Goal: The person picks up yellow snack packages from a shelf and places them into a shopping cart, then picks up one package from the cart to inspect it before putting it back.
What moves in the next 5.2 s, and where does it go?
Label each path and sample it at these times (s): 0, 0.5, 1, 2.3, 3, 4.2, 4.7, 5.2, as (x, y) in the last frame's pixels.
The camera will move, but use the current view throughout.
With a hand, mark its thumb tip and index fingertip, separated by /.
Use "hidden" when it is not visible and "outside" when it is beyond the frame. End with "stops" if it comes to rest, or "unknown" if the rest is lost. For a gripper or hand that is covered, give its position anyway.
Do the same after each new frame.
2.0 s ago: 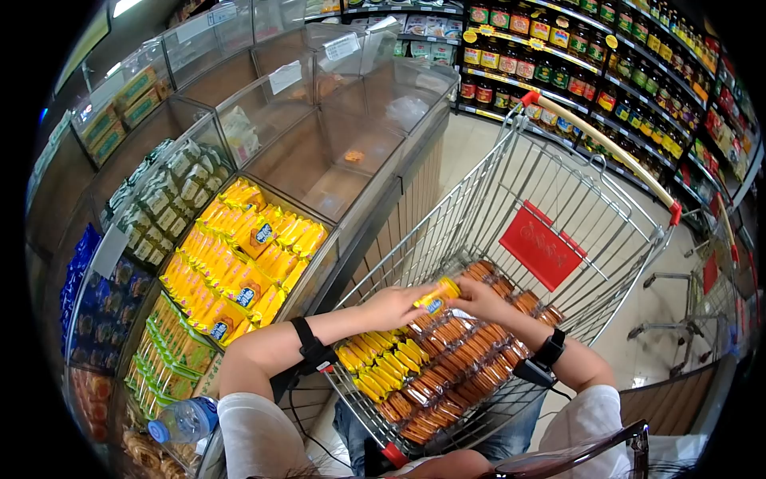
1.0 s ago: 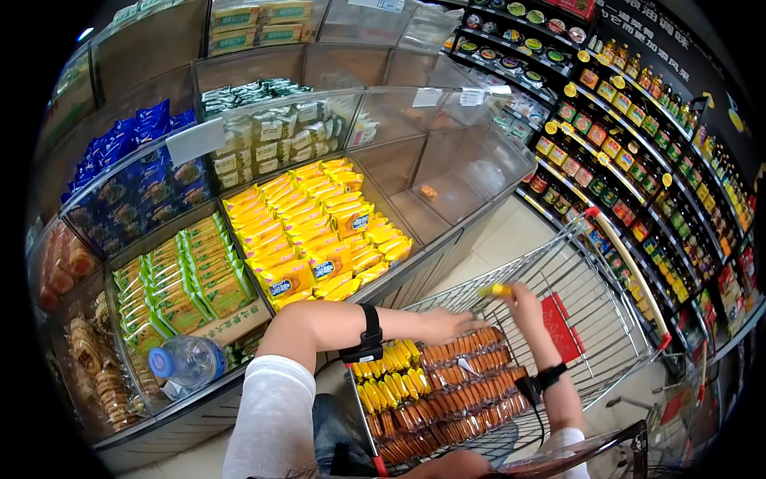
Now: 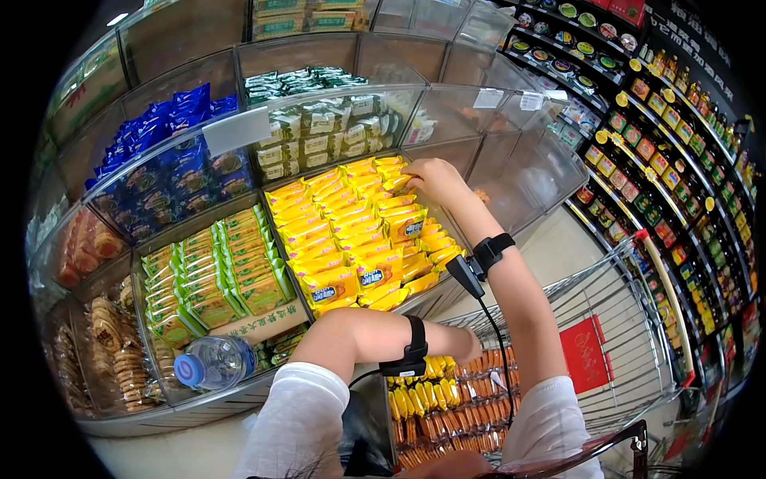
yellow snack package: hidden hidden hidden (455, 362) (497, 368) (523, 351) stops
left hand: (461, 362)/(463, 352) (460, 362)/(462, 355) (460, 360)/(464, 351) (453, 354)/(460, 349) (488, 384)/(502, 354) (510, 359)/(524, 333) (510, 364)/(518, 339) (508, 367)/(515, 346)
right hand: (411, 180)/(407, 168) (412, 184)/(408, 174) (413, 190)/(409, 179) (453, 366)/(456, 353) (507, 366)/(498, 370) (534, 369)/(546, 344) (534, 371)/(542, 342) (530, 371)/(541, 340)

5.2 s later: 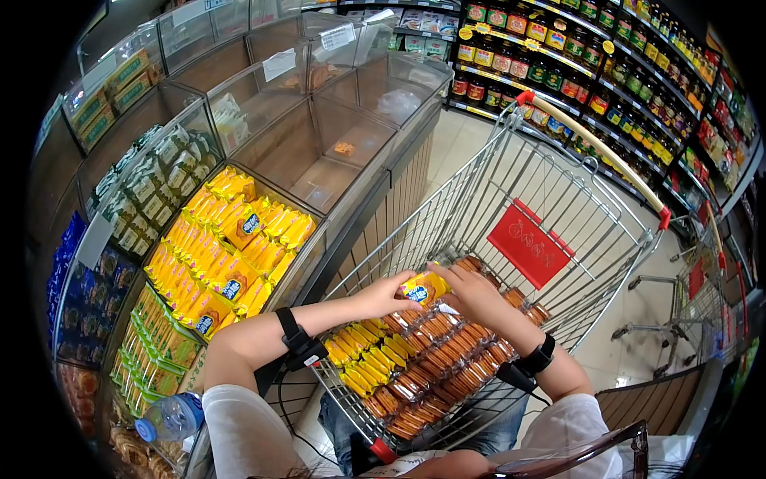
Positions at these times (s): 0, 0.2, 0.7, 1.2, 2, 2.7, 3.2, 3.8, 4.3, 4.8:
yellow snack package: (424, 289) (423, 287) (422, 280) (423, 281) (421, 284) (422, 286) (423, 297) (390, 230) (237, 184) (226, 195)
left hand: (418, 305)/(418, 279) (420, 304)/(420, 279) (421, 298)/(422, 276) (419, 297)/(419, 277) (416, 299)/(417, 278) (417, 300)/(419, 277) (412, 309)/(422, 280) (374, 327)/(372, 312) (378, 318)/(383, 307) (380, 319)/(387, 305)
right hand: (445, 299)/(432, 264) (445, 296)/(432, 264) (448, 287)/(433, 264) (450, 290)/(435, 267) (446, 294)/(430, 272) (444, 297)/(431, 273) (437, 305)/(429, 281) (419, 237)/(411, 219) (262, 172)/(253, 161) (246, 190)/(237, 181)

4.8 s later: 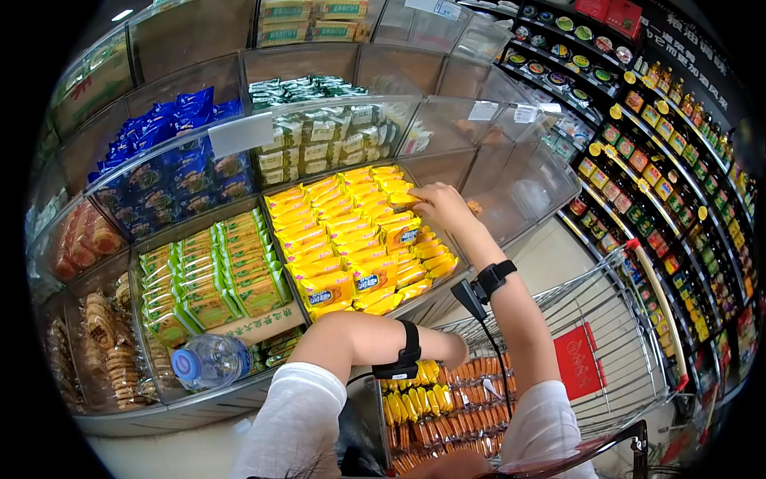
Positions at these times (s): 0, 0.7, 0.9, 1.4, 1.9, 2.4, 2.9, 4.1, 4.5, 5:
yellow snack package: (405, 198) (396, 188) (393, 187) (397, 192) (415, 200) (415, 200) (415, 200) hidden hidden hidden
yellow snack package: hidden hidden hidden hidden hidden hidden hidden (439, 367) (511, 365) (516, 361)
right hand: (418, 204)/(413, 190) (414, 206)/(397, 190) (408, 201)/(396, 187) (413, 204)/(395, 196) (461, 280)/(458, 255) (408, 229)/(412, 220) (449, 249)/(461, 224) (434, 363)/(441, 346) (517, 378)/(526, 361) (518, 376)/(535, 348)

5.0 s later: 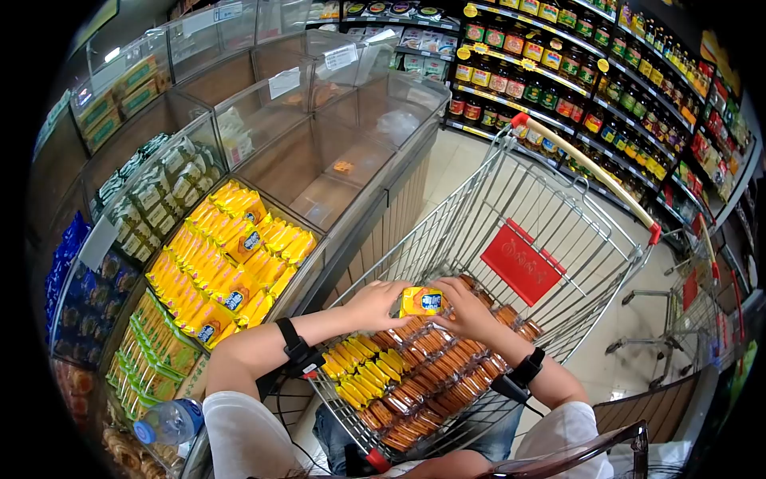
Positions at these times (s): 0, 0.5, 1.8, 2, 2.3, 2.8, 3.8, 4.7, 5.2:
yellow snack package: (423, 302) (423, 308) (423, 296) (425, 303) (425, 307) (426, 312) stops
left hand: (409, 318)/(410, 282) (405, 318)/(415, 285) (415, 312)/(422, 293) (414, 316)/(423, 300) (414, 320)/(422, 310) (417, 326)/(426, 322) stops
right hand: (433, 316)/(433, 281) (430, 327)/(434, 289) (444, 294)/(446, 287) (446, 290)/(442, 288) (447, 288)/(443, 289) (442, 291)/(440, 287) (440, 298)/(441, 296) (440, 293)/(436, 296) (443, 289)/(438, 295)

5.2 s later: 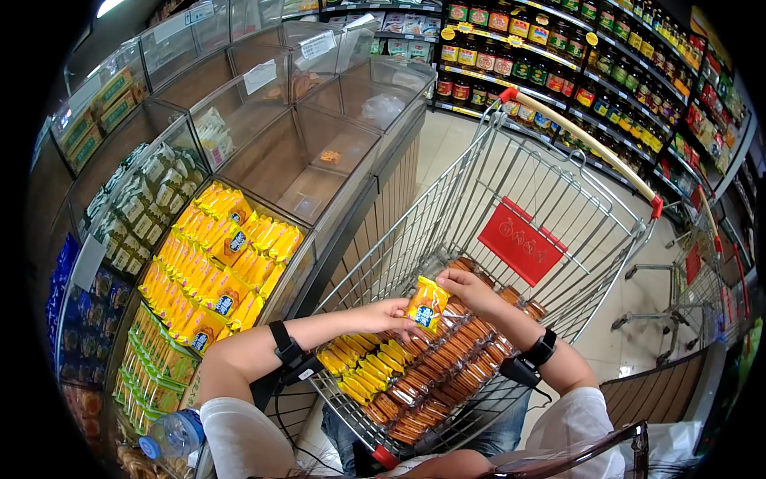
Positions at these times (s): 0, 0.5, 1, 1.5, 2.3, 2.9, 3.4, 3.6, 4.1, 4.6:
yellow snack package: (427, 304) (429, 303) (427, 304) (424, 302) (414, 306) (428, 272) (264, 192) (247, 203) stops
left hand: (415, 321)/(424, 315) (416, 320)/(426, 314) (415, 320)/(426, 313) (417, 312)/(422, 308) (402, 319)/(403, 301) (382, 320)/(394, 299) (376, 332)/(381, 314) (377, 333)/(378, 318) (377, 335)/(374, 322) (372, 333)/(373, 323)
right hand: (438, 276)/(434, 283) (441, 275)/(435, 280) (439, 279)/(440, 278) (438, 282)/(440, 276) (428, 312)/(420, 275) (428, 277)/(421, 264) (256, 197)/(246, 186) (240, 206)/(231, 200) (239, 209)/(226, 205) (248, 218)/(229, 199)

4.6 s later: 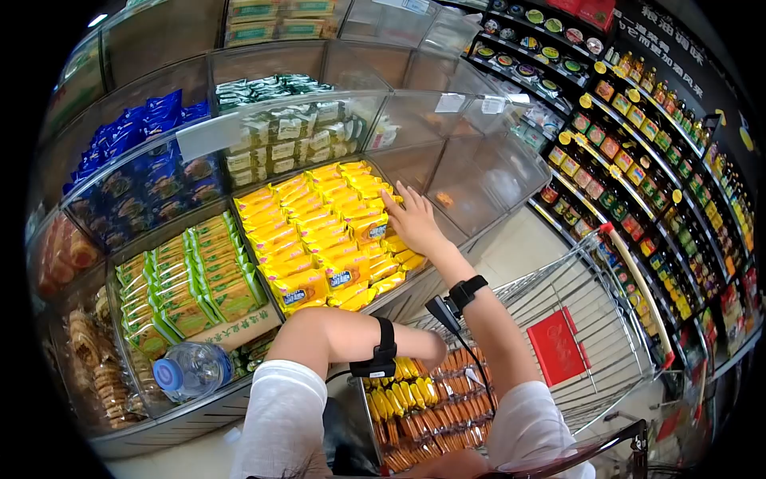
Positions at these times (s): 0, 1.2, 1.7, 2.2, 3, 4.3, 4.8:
yellow snack package: hidden (422, 367) (430, 367) (442, 354) (432, 361) stops
left hand: (425, 365)/(427, 357) (416, 354)/(424, 347) (421, 360)/(431, 349) (449, 359)/(443, 346) (434, 355)/(434, 344) stops
right hand: (390, 216)/(384, 190) (429, 390)/(428, 373) (432, 384)/(429, 368) (481, 325)/(475, 317) (625, 413)/(585, 451) (629, 404)/(591, 453) (547, 432)/(540, 427)

